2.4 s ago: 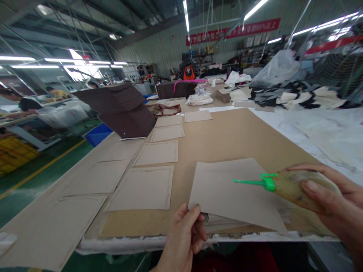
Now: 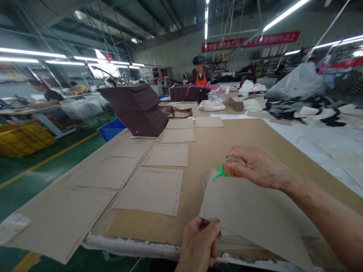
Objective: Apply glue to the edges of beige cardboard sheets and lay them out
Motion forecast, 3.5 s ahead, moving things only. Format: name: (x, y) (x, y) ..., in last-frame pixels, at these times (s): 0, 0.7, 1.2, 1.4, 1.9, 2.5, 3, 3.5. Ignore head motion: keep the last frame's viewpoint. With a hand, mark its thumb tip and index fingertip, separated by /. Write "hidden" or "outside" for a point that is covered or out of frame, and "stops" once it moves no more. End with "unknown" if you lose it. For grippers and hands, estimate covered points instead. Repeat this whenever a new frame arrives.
glue bottle with green nozzle: (231, 168) (250, 162) (261, 164) (289, 171) (296, 171) (320, 182) (327, 194) (362, 230)
beige cardboard sheet: (250, 212) (251, 210) (247, 209) (243, 209) stops
right hand: (229, 164)/(231, 166) (244, 157)/(253, 160) (255, 160)/(263, 161) (281, 164)/(292, 167) (287, 164)/(290, 166) (313, 176)/(317, 181) (318, 191)/(327, 196) (359, 232)/(358, 235)

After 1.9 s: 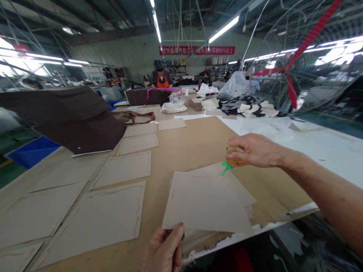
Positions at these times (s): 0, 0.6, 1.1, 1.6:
glue bottle with green nozzle: (235, 158) (249, 162) (252, 171) (270, 192)
right hand: (229, 154)/(232, 154) (244, 159)/(248, 162) (247, 170)/(253, 173) (267, 194)/(269, 195)

